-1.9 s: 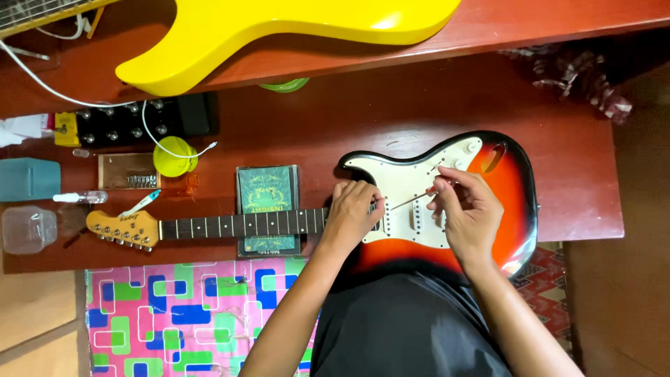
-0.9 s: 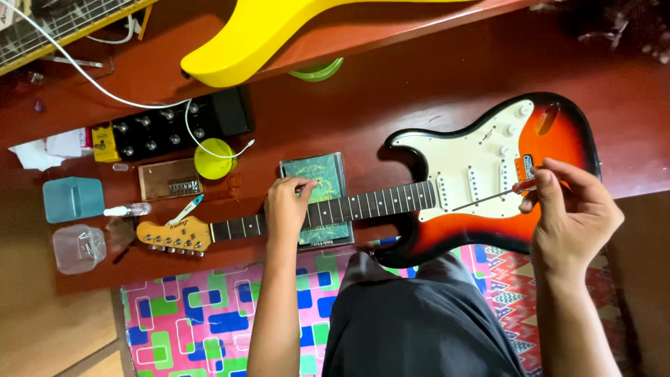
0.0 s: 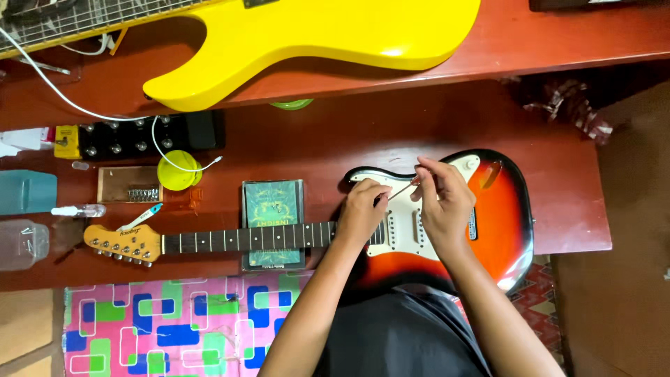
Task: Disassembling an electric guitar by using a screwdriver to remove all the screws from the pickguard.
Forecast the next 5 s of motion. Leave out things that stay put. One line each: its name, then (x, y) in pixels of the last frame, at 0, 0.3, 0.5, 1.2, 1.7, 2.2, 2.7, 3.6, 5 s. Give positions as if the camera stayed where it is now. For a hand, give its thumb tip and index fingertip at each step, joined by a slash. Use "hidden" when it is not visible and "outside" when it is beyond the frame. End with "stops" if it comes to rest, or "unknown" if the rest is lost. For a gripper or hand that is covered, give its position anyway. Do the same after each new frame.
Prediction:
red-handled screwdriver: (411, 183) (412, 175) (410, 168) (410, 168) (407, 169) (402, 172) (408, 169) (408, 168) (415, 176)
left hand: (386, 196)/(391, 189) (389, 190)/(393, 184) (387, 186)/(392, 178) (384, 186)/(389, 180) (384, 186)/(387, 180) (420, 174)/(426, 155) (424, 168)/(414, 160) (427, 174)/(416, 156) (431, 180)/(422, 169)
right hand: (424, 169)/(422, 159) (418, 168)/(419, 152) (408, 171)/(407, 155) (412, 166)/(407, 167) (408, 168)/(404, 167) (405, 181)/(404, 187) (407, 177)/(409, 152) (406, 176)/(405, 156) (415, 184)/(409, 169)

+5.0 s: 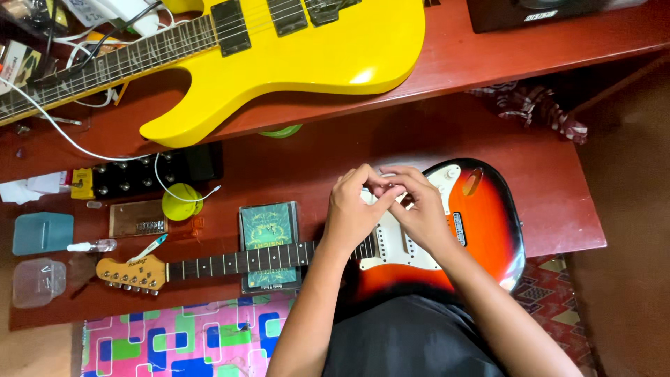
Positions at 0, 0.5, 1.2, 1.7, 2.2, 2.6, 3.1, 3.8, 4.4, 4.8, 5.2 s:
red-handled screwdriver: (385, 187) (385, 184) (387, 180) (387, 182) (383, 183) (389, 182) (399, 209) (432, 240) (439, 199) (440, 189) (435, 190)
left hand: (397, 190)/(388, 181) (395, 190)/(389, 173) (366, 201)/(371, 193) (371, 199)/(373, 196) (373, 198)/(371, 196) (358, 202)/(356, 201) (255, 233)/(258, 236) (258, 234)/(259, 232) (396, 212)/(397, 205) (406, 202)/(405, 197) (408, 199)/(408, 196)
right hand: (389, 195)/(382, 182) (391, 193)/(383, 172) (385, 182)/(379, 169) (384, 177)/(380, 165) (378, 182)/(379, 166) (391, 179)/(386, 165) (414, 197)/(411, 185) (458, 231)/(456, 218) (449, 188)/(445, 193) (438, 185)/(433, 189) (431, 185)/(430, 189)

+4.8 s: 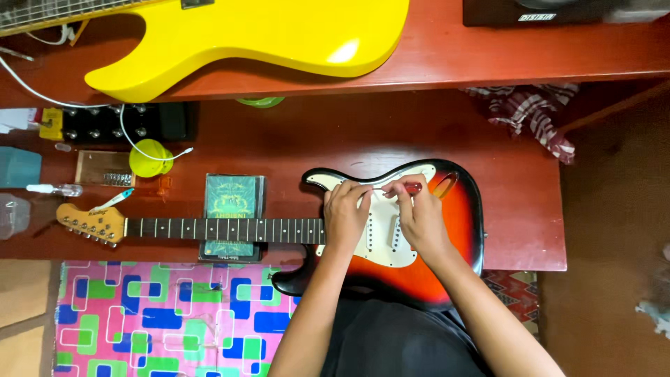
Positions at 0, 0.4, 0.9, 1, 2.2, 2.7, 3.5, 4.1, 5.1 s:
red-handled screwdriver: (400, 188) (395, 189) (390, 182) (389, 183) (393, 179) (390, 177) (391, 175) (378, 175) (384, 177)
left hand: (370, 195)/(370, 190) (372, 193)/(372, 189) (368, 194)/(370, 190) (369, 193)/(371, 190) (366, 196)/(374, 189) (360, 199)/(370, 183) (398, 183)/(398, 170) (393, 175)/(381, 169) (395, 186)/(395, 173)
right hand: (398, 184)/(393, 187) (391, 183)/(390, 187) (386, 180)/(385, 183) (384, 180)/(385, 184) (388, 175)/(387, 180) (384, 175)/(383, 179) (393, 182)/(399, 175) (379, 186)/(376, 167) (389, 189)/(385, 168)

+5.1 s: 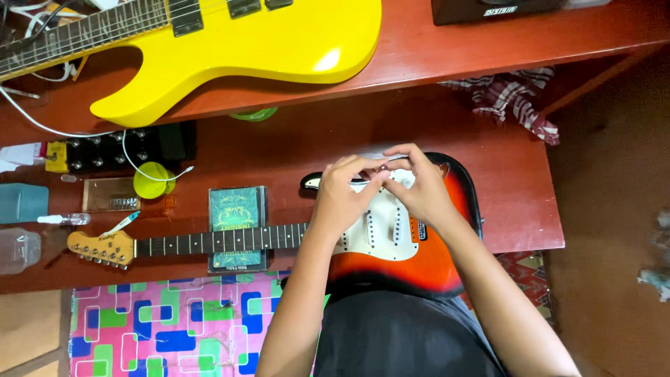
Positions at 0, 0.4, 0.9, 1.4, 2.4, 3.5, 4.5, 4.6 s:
red-handled screwdriver: (379, 171) (375, 167) (371, 170) (378, 174) (374, 174) (385, 165) (390, 167) (391, 163)
left hand: (390, 177)/(388, 165) (387, 171)/(384, 162) (390, 175)/(380, 161) (391, 179)/(387, 161) (387, 176)/(376, 169) (366, 189)/(367, 186) stops
right hand: (384, 182)/(379, 163) (381, 180)/(375, 158) (377, 184)/(375, 167) (382, 182)/(378, 163) (377, 179)/(375, 168) (392, 151)/(383, 142) (384, 164)/(385, 152) (382, 164)/(390, 145)

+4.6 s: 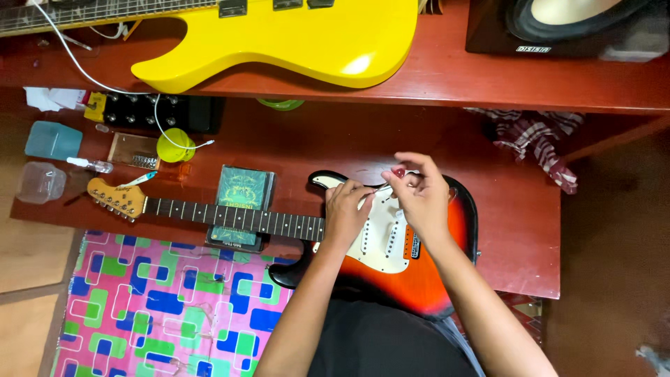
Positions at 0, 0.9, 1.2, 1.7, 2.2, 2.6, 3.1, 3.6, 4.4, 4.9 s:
red-handled screwdriver: (395, 176) (363, 178) (327, 192) (343, 213) (434, 243) (437, 216) (429, 184) (425, 183) (408, 172) (417, 177)
left hand: (372, 199)/(373, 194) (277, 193)/(275, 192) (227, 189)/(226, 189) (227, 190)/(229, 190) (266, 188)/(270, 186) (385, 214)/(384, 207) (393, 199)/(397, 184) (392, 199)/(401, 184) (425, 176)/(412, 168) (430, 178)/(421, 168)
right hand: (386, 175)/(397, 159) (380, 171)/(386, 153) (344, 183)/(354, 171) (361, 213)/(377, 200) (447, 242)/(451, 234) (448, 209)/(444, 209) (432, 179)/(429, 182) (424, 178)/(422, 179) (411, 181)/(411, 172) (417, 183)/(415, 171)

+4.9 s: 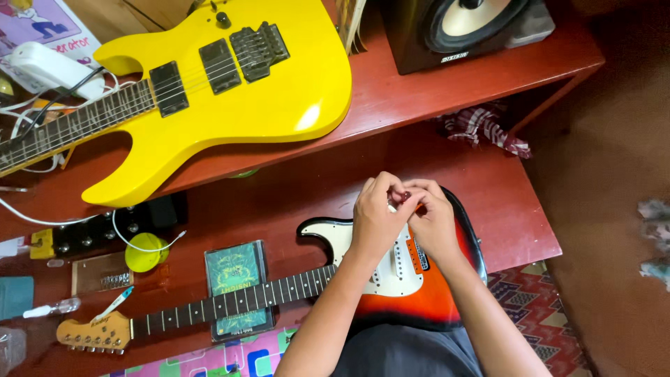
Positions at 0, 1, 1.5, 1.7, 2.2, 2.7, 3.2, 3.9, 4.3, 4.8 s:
left hand: (417, 195)/(405, 189) (413, 208)/(413, 196) (416, 205)/(416, 194) (417, 203)/(414, 190) (410, 197)/(410, 183) (409, 203)/(402, 191) (413, 205)/(402, 192) (408, 207)/(403, 195) (410, 210)/(407, 197) (406, 214)/(406, 201)
right hand: (405, 202)/(399, 192) (412, 212)/(408, 189) (417, 210)/(414, 186) (411, 203)/(408, 195) (411, 205)/(405, 180) (403, 209)/(398, 191) (404, 206)/(396, 193) (405, 205)/(404, 193) (410, 208)/(408, 193) (402, 207)/(406, 199)

